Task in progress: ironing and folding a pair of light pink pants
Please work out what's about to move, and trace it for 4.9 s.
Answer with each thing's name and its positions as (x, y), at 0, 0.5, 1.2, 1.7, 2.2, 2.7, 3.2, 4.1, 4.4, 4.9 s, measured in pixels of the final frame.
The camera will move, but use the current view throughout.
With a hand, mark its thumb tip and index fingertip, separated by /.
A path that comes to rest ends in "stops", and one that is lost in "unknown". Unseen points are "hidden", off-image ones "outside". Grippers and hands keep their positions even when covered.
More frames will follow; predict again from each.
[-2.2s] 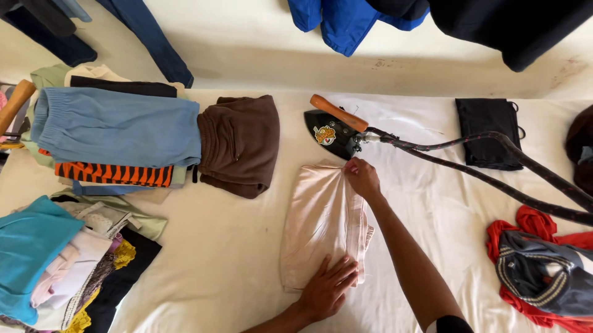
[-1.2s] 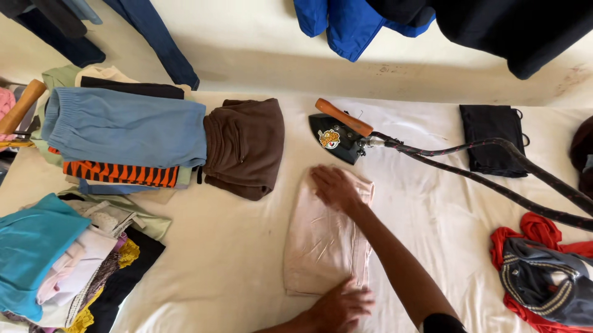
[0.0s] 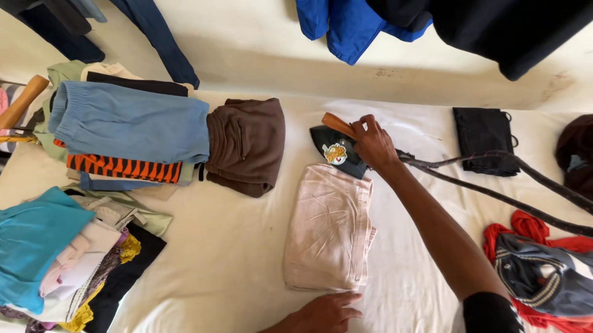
black iron with wooden handle: (343, 148) (335, 205) (338, 190) (335, 191) (315, 227) (310, 281) (361, 211) (377, 144) stops
left hand: (347, 320)/(359, 315) (307, 305)/(314, 297) (290, 283)/(285, 293) (264, 297)/(266, 298) (288, 286)/(283, 295) (233, 255)/(237, 256) (261, 229)/(260, 225) (276, 215)/(277, 213) (286, 213)/(287, 206) (340, 273)/(345, 255)
right hand: (362, 140)/(355, 126) (346, 200)/(342, 186) (345, 182)/(343, 170) (342, 180)/(339, 172) (318, 218)/(311, 210) (323, 277)/(311, 273) (376, 204)/(368, 199) (382, 129)/(385, 118) (358, 181)/(369, 165) (357, 226)/(371, 215)

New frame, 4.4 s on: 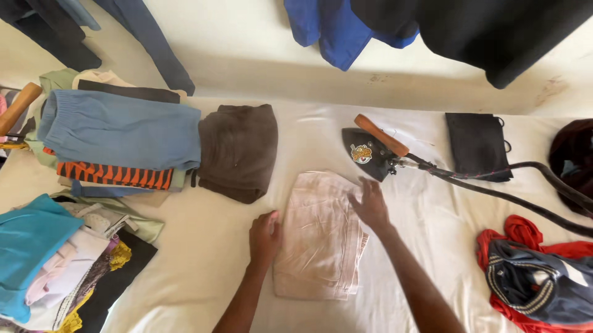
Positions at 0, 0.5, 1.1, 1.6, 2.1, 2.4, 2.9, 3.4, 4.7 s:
light pink pants: (320, 235) (318, 231) (318, 237) (317, 239) (320, 235) (322, 238) (330, 233) (364, 262) outside
left hand: (277, 221)/(279, 214) (331, 282)/(335, 264) (336, 290)/(338, 260) (338, 301)/(329, 274) (282, 277)/(263, 251) (285, 285)/(278, 264) (301, 282)/(310, 262) (333, 281)/(337, 271) outside
right hand: (351, 189)/(361, 172) (348, 234)/(363, 223) (348, 235)/(358, 230) (346, 245)/(365, 233) (350, 262)/(368, 246) (326, 303)/(341, 276) (352, 285)/(354, 269) (399, 307)/(417, 287) outside

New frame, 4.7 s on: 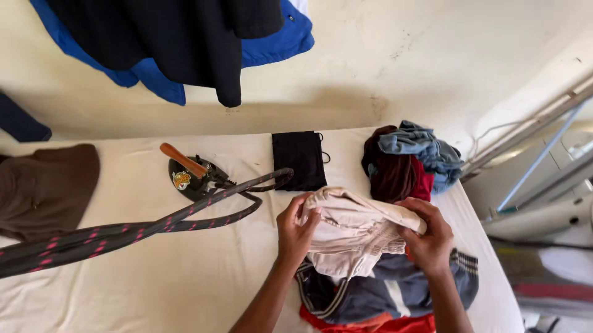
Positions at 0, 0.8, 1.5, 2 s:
light pink pants: (357, 229) (308, 158) (298, 165) (299, 166)
left hand: (318, 209)/(316, 199) (305, 152)/(295, 135) (274, 191)/(266, 190) (277, 209)/(268, 200)
right hand: (399, 224)/(408, 203) (317, 129)/(322, 117) (329, 182)/(331, 185) (334, 205)/(334, 202)

